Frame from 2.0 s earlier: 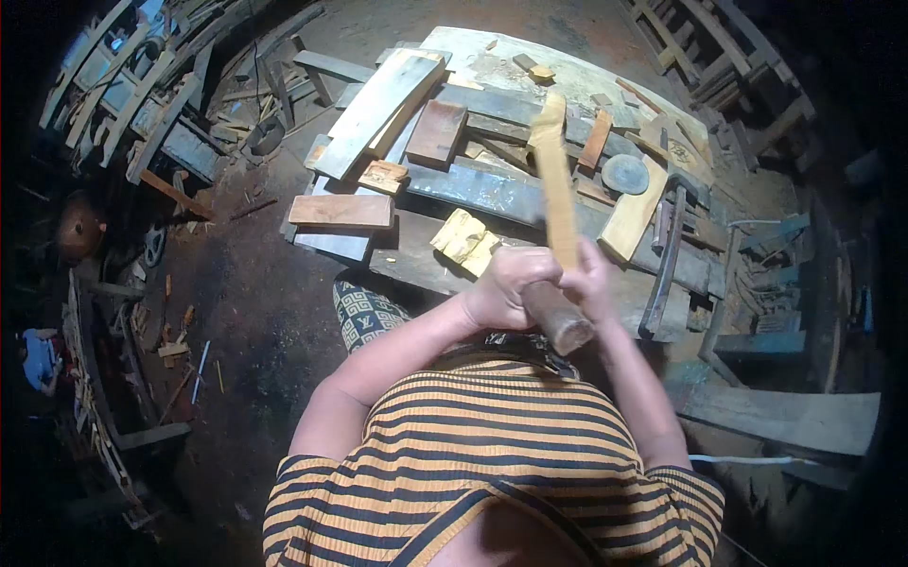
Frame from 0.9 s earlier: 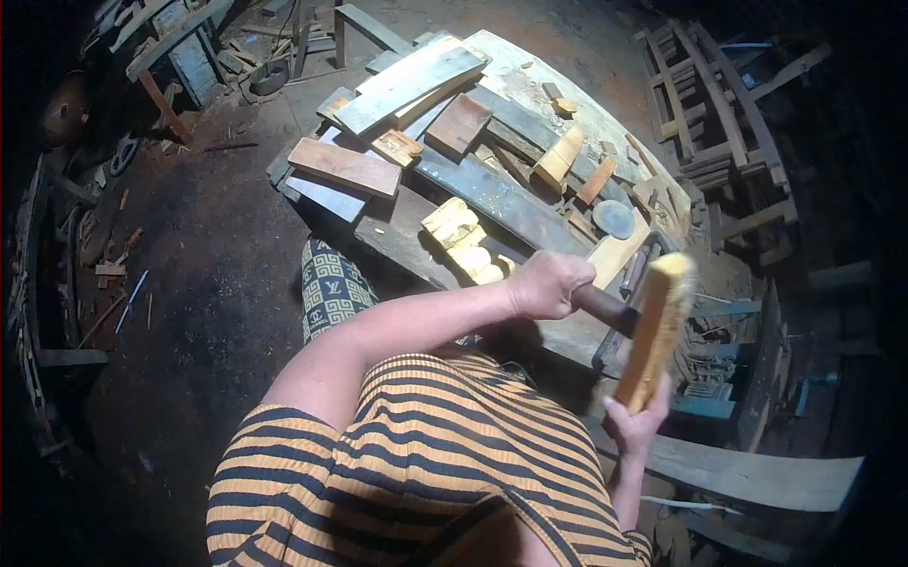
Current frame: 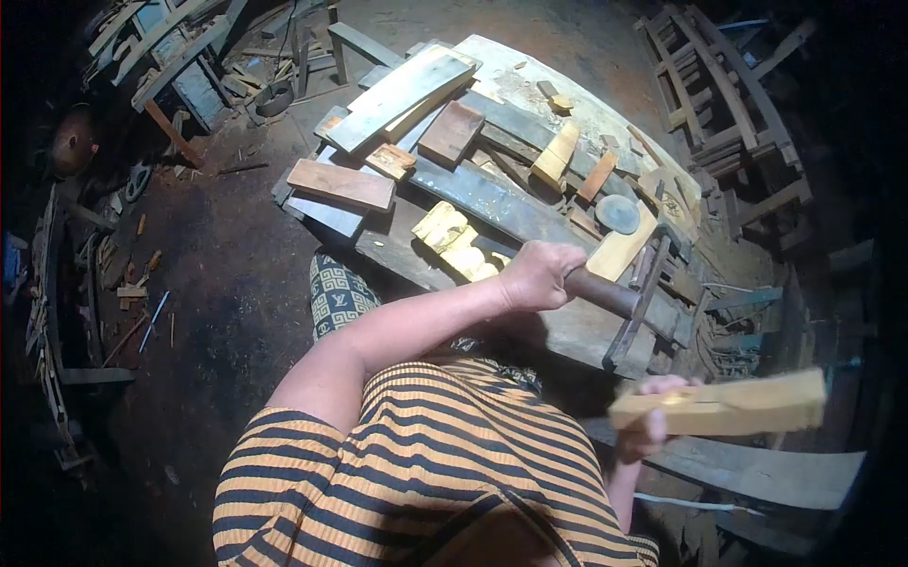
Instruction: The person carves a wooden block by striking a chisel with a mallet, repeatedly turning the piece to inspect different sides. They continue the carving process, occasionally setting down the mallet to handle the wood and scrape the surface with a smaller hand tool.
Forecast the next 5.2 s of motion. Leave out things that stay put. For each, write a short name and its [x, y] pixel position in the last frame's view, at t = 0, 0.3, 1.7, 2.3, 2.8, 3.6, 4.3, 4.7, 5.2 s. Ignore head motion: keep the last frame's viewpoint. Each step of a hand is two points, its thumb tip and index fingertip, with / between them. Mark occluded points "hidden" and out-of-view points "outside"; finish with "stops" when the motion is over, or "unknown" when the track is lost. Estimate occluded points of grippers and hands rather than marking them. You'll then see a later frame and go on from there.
wooden mallet stick: [721, 405] [673, 335] [436, 29] outside [385, 8] [438, 116] [535, 245] stops
chisel with dark handle: [562, 279] [518, 230] [432, 158] [426, 163] [429, 164] [454, 182] [477, 244] [464, 215] [512, 261]
left hand: [573, 284]/[575, 269] [550, 244]/[557, 221] [461, 159]/[451, 165] [454, 157]/[442, 154] [459, 164]/[448, 160] [474, 167]/[465, 172] [515, 287]/[498, 263] [502, 228]/[481, 216] [544, 274]/[533, 256]
right hand: [637, 407]/[678, 367] [616, 378]/[639, 351] [471, 119]/[475, 38] [428, 69]/[455, 52] [446, 111]/[430, 67] [514, 197]/[538, 151] [519, 286]/[512, 264] [520, 290]/[514, 270] [530, 293]/[527, 268]

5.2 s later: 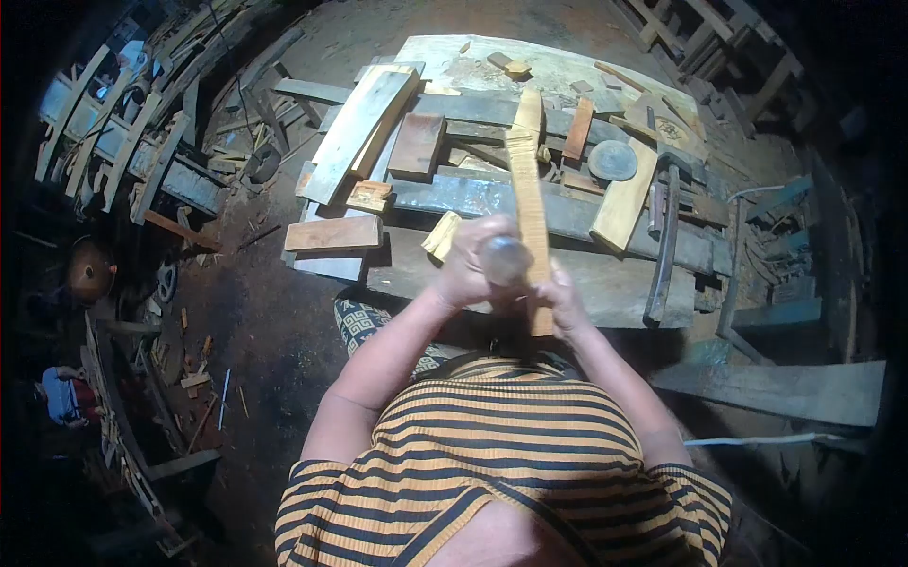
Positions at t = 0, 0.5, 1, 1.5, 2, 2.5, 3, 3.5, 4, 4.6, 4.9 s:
wooden mallet stick: [531, 227] [680, 241] [769, 308] [665, 248] [704, 230] outside [336, 92] [563, 225] [545, 233] [554, 238] [554, 238]
chisel with dark handle: [492, 264] [544, 256] [549, 261] [533, 246] [393, 189] [413, 181] [429, 192] [363, 209] [365, 286] [388, 372] [385, 366]
left hand: [530, 266]/[512, 252] [577, 265]/[563, 246] [578, 268]/[563, 250] [558, 250]/[552, 231] [415, 177]/[405, 180] [442, 180]/[430, 174] [463, 189]/[446, 192] [370, 182]/[363, 195] [396, 283]/[382, 268] [399, 378]/[387, 365] [399, 372]/[389, 360]
right hand: [532, 284]/[527, 256] [651, 348]/[680, 283] [677, 357]/[713, 287] [641, 352]/[666, 296] [648, 327]/[673, 282] [544, 204]/[549, 62] [449, 144]/[455, 73] [576, 301]/[587, 257] [560, 287]/[582, 246] [472, 281]/[475, 242] [472, 294]/[471, 283]

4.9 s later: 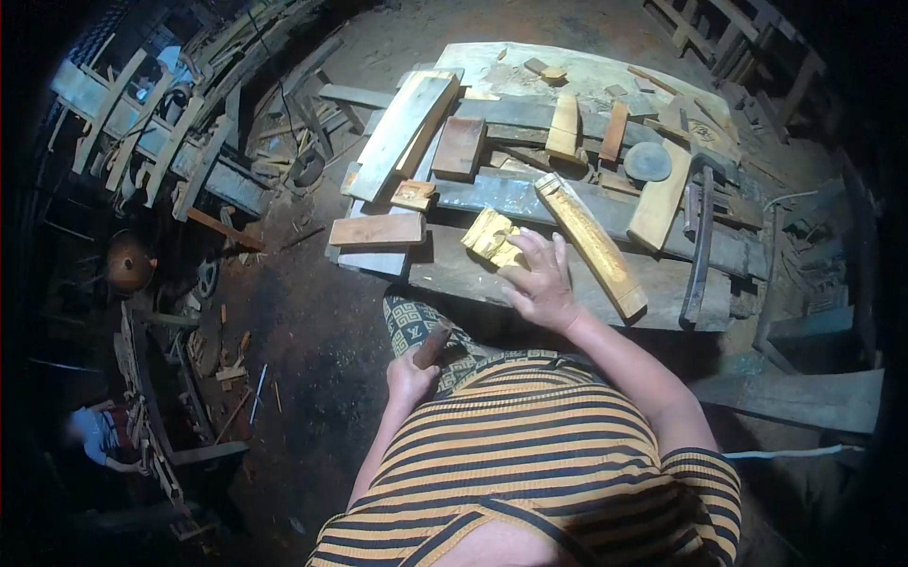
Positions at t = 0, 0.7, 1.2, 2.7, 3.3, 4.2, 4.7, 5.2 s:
chisel with dark handle: [423, 360] [439, 358] [455, 362] [533, 212] stops
left hand: [436, 367]/[427, 354] [461, 365]/[447, 353] [474, 365]/[459, 357] [448, 350]/[439, 339] [431, 356]/[420, 349] [422, 378]/[426, 380] [406, 353]/[418, 352] [406, 342]/[418, 340]

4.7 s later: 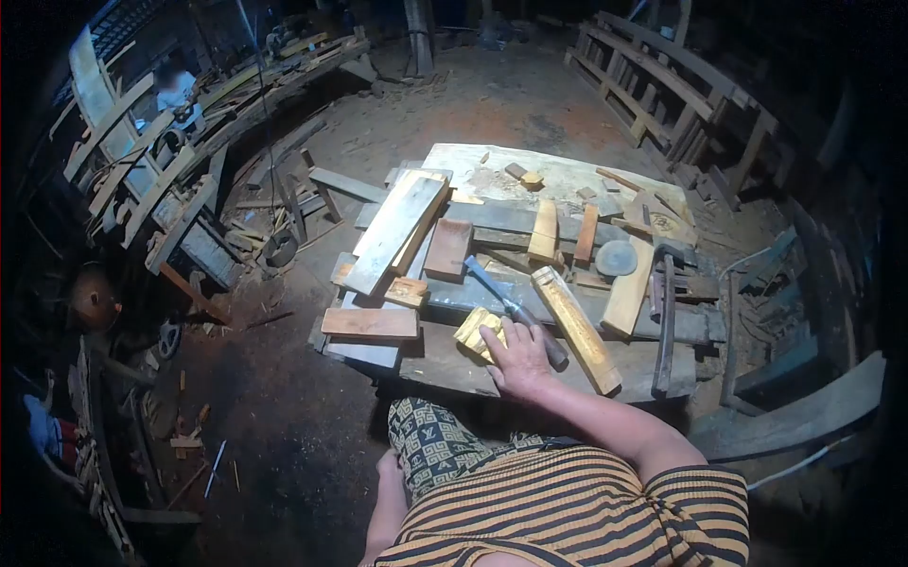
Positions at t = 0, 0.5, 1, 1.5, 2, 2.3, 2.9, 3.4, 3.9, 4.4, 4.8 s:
left hand: [385, 442]/[397, 442] [386, 432]/[397, 430] [397, 440]/[407, 436] [383, 431]/[393, 426] [389, 432]/[404, 427] [389, 433]/[406, 429] [396, 435]/[417, 429] [394, 434]/[410, 431] [389, 433]/[404, 430] [383, 434]/[395, 432] [390, 436]/[403, 434]

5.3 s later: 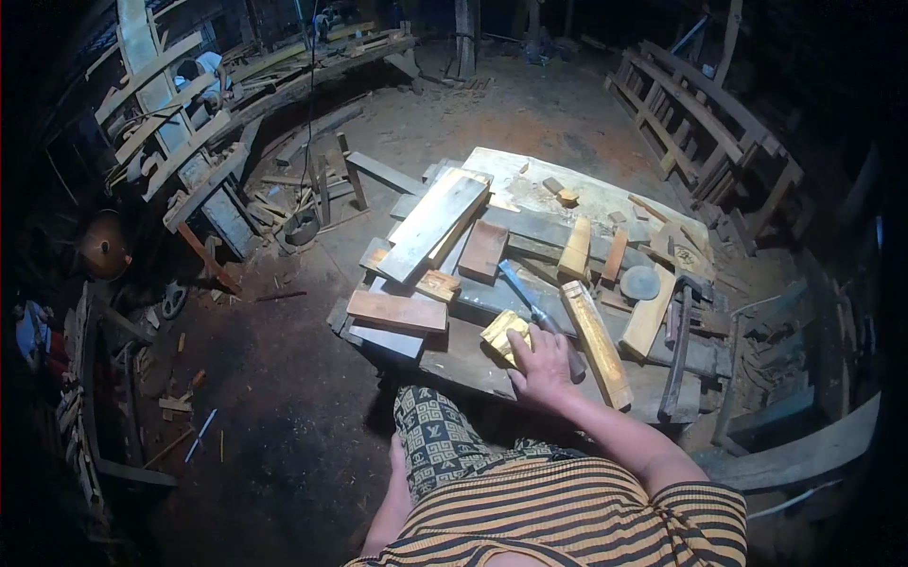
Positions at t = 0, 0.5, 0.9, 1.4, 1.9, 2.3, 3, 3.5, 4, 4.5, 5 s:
left hand: [402, 429]/[417, 429] [395, 430]/[410, 429] [396, 426]/[412, 424] [400, 427]/[415, 427] [398, 429]/[412, 424] [386, 428]/[397, 425] [400, 423]/[410, 425] [388, 428]/[397, 430] [400, 427]/[409, 428] stops

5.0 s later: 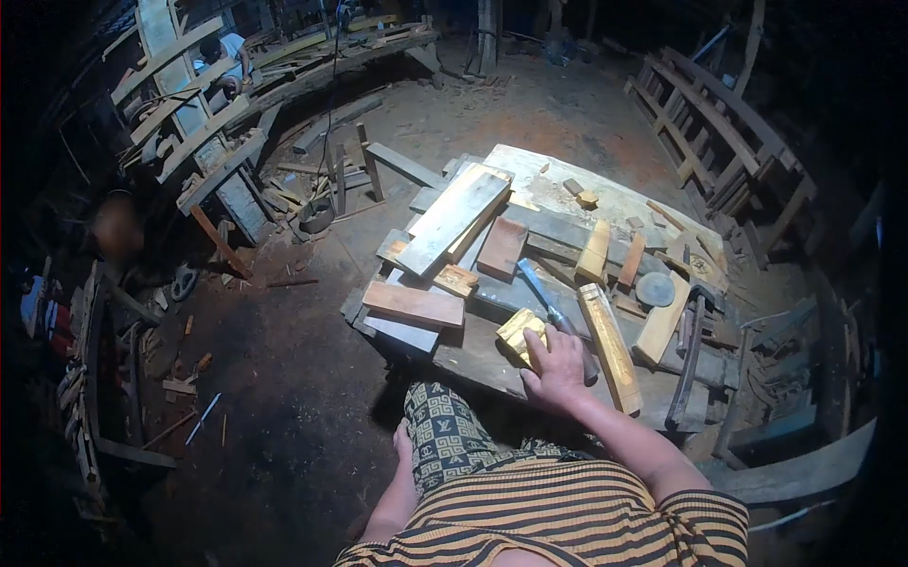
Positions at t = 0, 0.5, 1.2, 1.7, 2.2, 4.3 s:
carved yellow wood block: [529, 344] [529, 344] [531, 341] [518, 326] [532, 338] hidden
left hand: [404, 418]/[415, 418] [392, 420]/[398, 422] [428, 432]/[439, 432] [411, 448]/[411, 446] [474, 411]/[455, 379] unknown
right hand: [527, 373]/[531, 332] [527, 373]/[530, 331] [527, 371]/[530, 330] [509, 355]/[518, 315] [559, 399]/[575, 359] unknown

